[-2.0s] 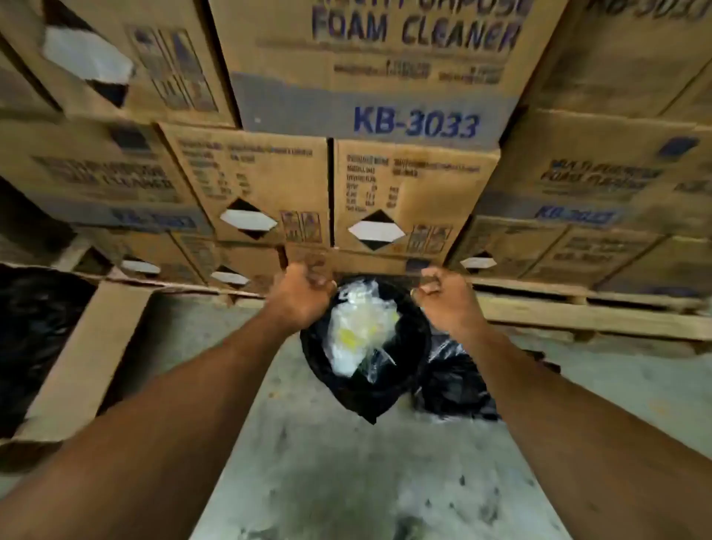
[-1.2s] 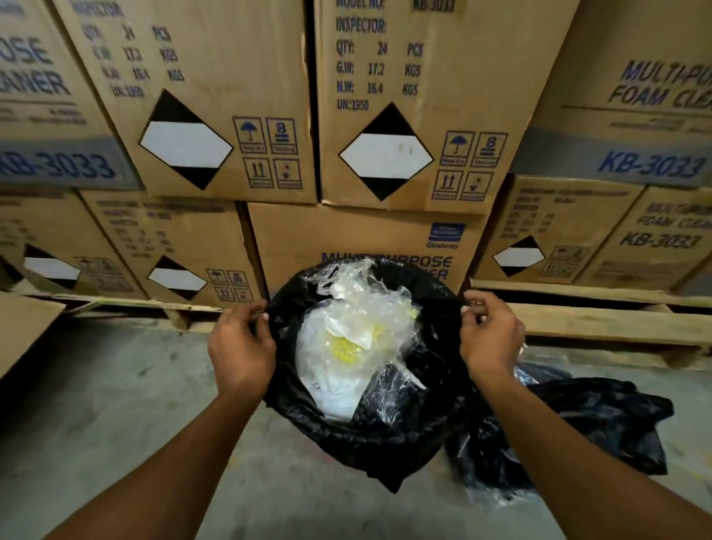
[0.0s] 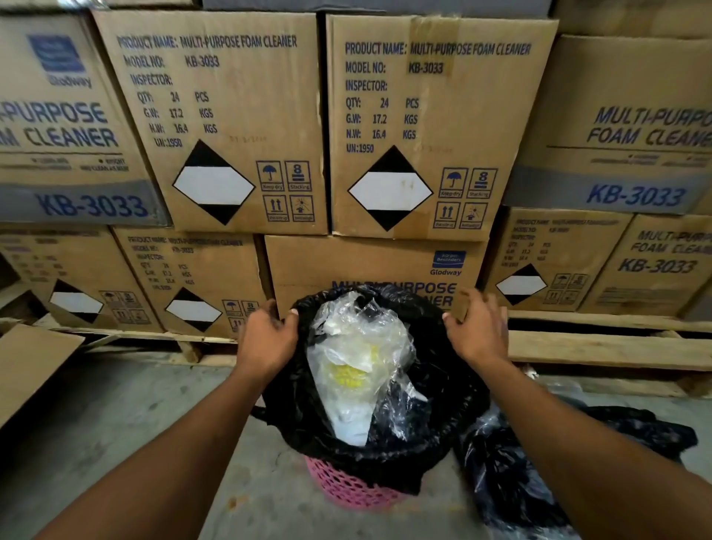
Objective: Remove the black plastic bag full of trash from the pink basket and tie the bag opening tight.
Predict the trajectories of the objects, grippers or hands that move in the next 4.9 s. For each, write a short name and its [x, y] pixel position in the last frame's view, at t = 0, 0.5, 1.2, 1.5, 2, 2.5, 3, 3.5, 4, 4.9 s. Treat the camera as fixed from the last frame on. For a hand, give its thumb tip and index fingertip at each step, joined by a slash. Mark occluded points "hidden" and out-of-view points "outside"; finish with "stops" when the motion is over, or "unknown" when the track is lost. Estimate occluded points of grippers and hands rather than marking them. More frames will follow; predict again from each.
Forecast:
black plastic bag full of trash: [373, 381] [369, 384] [382, 403] [381, 400] [372, 393] [369, 405] [389, 406] [382, 409] [376, 403] [378, 412]
left hand: [293, 309]/[282, 309] [277, 306]/[283, 305] [318, 317]/[295, 316] [321, 309]/[297, 303] [302, 315]/[300, 305] [264, 367]/[266, 368] [307, 258]/[302, 269] [351, 298]/[358, 272] [366, 302]/[347, 293] [358, 294]/[359, 295]
right hand: [444, 315]/[458, 294] [435, 298]/[433, 301] [441, 292]/[440, 299] [433, 302]/[431, 304] [435, 313]/[444, 316] [473, 366]/[476, 343] [474, 259]/[480, 274] [407, 296]/[384, 267] [366, 313]/[359, 309] [370, 313]/[359, 322]

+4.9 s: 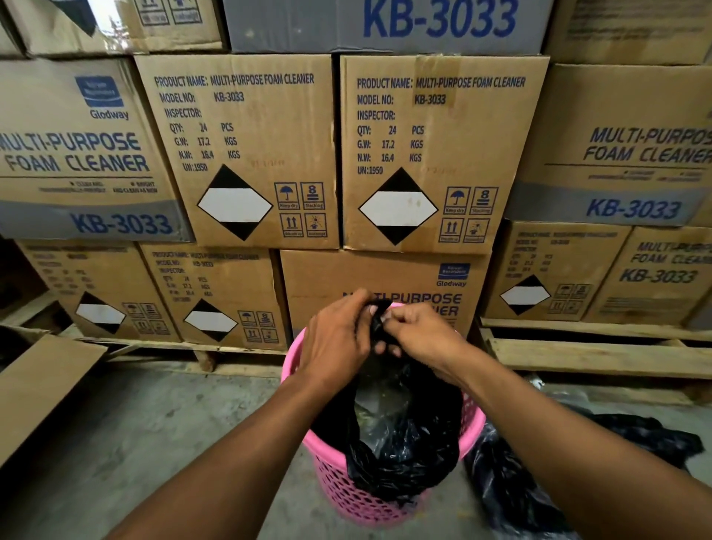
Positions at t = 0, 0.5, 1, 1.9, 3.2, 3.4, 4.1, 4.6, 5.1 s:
black plastic bag full of trash: [392, 414] [387, 417] [386, 410] [369, 400] [373, 413] [374, 413] [369, 406] [369, 400] [354, 316]
left hand: [371, 306]/[372, 307] [374, 311]/[382, 321] [349, 310]/[356, 318] [307, 306]/[322, 308] [359, 320]/[360, 321] [361, 322]/[363, 328] [328, 323]/[328, 331] [313, 335]/[304, 334] [233, 233]/[233, 230]
right hand: [381, 323]/[371, 331] [388, 355]/[382, 336] [393, 332]/[394, 328] [446, 310]/[449, 311] [374, 335]/[373, 350] [369, 358]/[378, 357] [380, 347]/[380, 334] [373, 331]/[368, 332] [324, 163]/[313, 147]

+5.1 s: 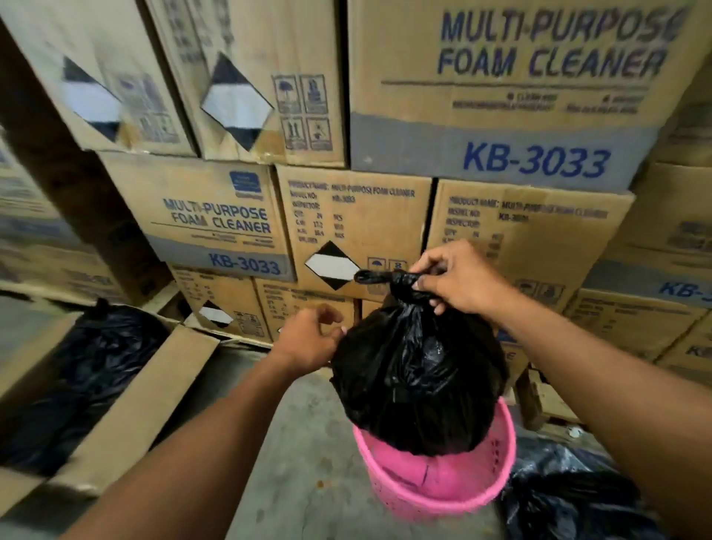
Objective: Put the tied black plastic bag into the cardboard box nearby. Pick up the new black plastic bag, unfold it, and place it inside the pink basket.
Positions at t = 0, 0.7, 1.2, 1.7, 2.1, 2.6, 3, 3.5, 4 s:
black plastic bag full of trash: [419, 373] [40, 344] [6, 383] [17, 392] [17, 392] [17, 392] [17, 392] hidden hidden
left hand: [345, 327]/[343, 321] outside outside outside outside outside [414, 176]/[423, 197] outside [637, 464]/[637, 457]
right hand: [418, 284]/[412, 281] outside outside outside outside [9, 130]/[21, 133] [513, 183]/[489, 171] outside outside

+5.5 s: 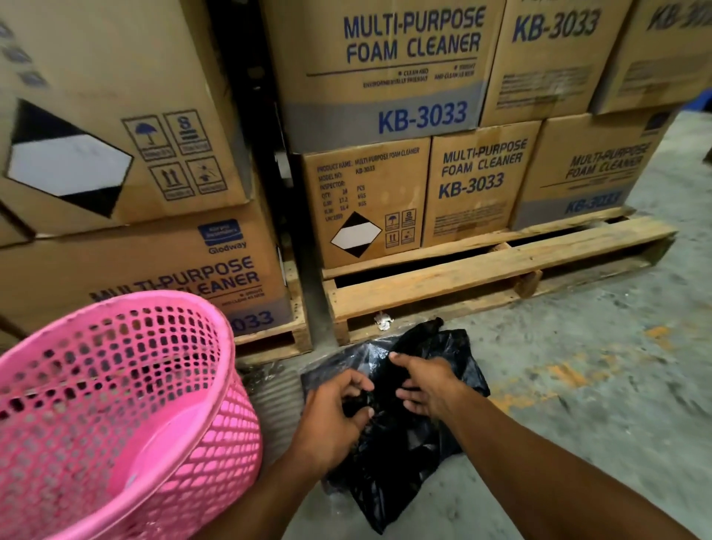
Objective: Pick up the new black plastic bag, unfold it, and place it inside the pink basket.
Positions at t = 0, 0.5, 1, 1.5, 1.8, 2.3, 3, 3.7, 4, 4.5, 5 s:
new empty black plastic bag: [398, 429] [325, 353] [69, 310] outside outside outside outside [21, 442] [20, 416] [20, 450] outside
left hand: [369, 409]/[373, 391] [325, 419]/[306, 374] [73, 262]/[80, 266] outside outside outside [31, 377]/[3, 389] outside outside outside outside
right hand: [389, 357]/[399, 370] [343, 310]/[332, 308] [125, 342]/[85, 351] outside outside outside [37, 344]/[64, 364] [126, 358]/[147, 377] [212, 328]/[175, 326] [173, 361]/[189, 378] [134, 345]/[139, 364]

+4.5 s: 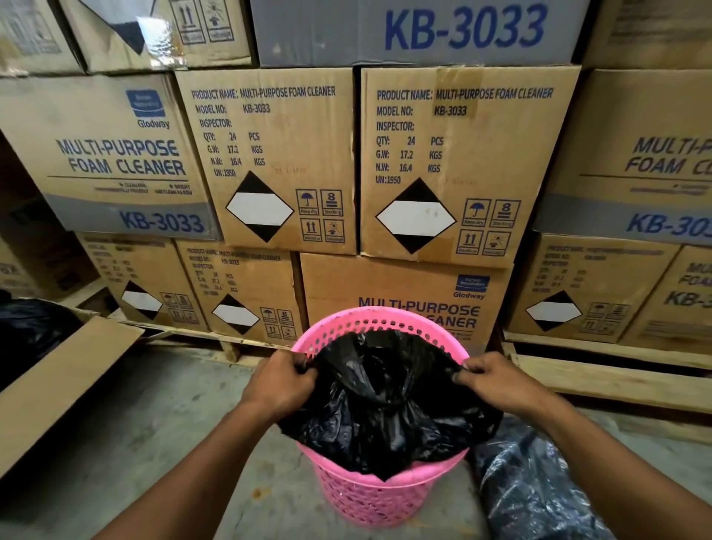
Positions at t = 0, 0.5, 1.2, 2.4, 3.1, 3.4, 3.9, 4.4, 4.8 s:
new empty black plastic bag: [386, 401] [383, 410] [374, 391] [378, 365] [379, 383] [387, 392] [393, 395] stops
left hand: [310, 372]/[316, 375] [323, 360]/[330, 369] [302, 328]/[312, 330] [320, 351]/[314, 322] [328, 437]/[310, 421] [326, 461]/[315, 413] [319, 448]/[320, 431] [330, 472]/[327, 456] [347, 474]/[336, 460]
right hand: [451, 376]/[463, 394] [443, 355]/[443, 371] [452, 341]/[436, 353] [435, 350]/[434, 351] [449, 428]/[458, 415] [470, 468]/[476, 433] [467, 480]/[478, 462] [480, 464]/[485, 448] [466, 476]/[478, 458]

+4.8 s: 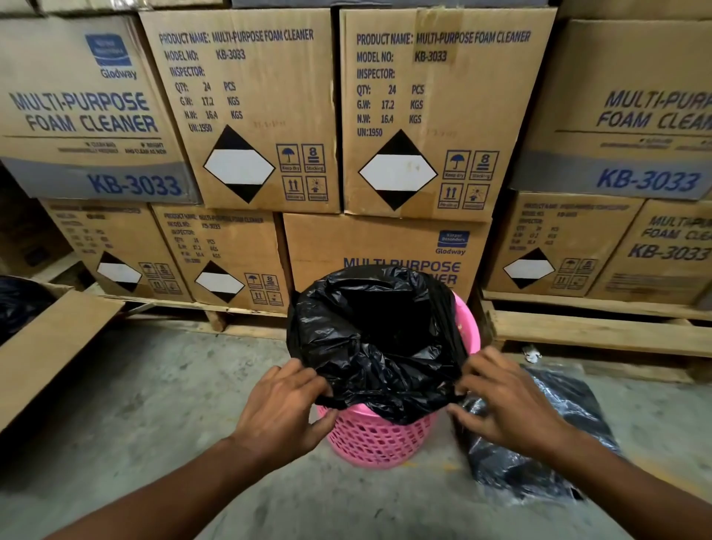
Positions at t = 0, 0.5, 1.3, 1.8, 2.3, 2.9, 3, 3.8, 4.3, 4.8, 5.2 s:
left hand: [339, 410]/[328, 400] [333, 437]/[334, 414] [329, 313]/[298, 292] [337, 324]/[308, 295] [336, 325]/[307, 303] [377, 362]/[360, 330] [383, 391]/[366, 341] [374, 333]/[353, 332] [358, 334]/[340, 312] [359, 337]/[341, 322] [352, 349]/[339, 346]
right hand: [449, 406]/[459, 392] [454, 405]/[461, 404] [464, 316]/[467, 325] [481, 330]/[481, 333] [487, 335]/[478, 347] [457, 313]/[461, 312] [462, 318]/[460, 321] [440, 286]/[460, 265] [430, 272]/[436, 280] [421, 258]/[428, 274] [413, 330]/[426, 297]

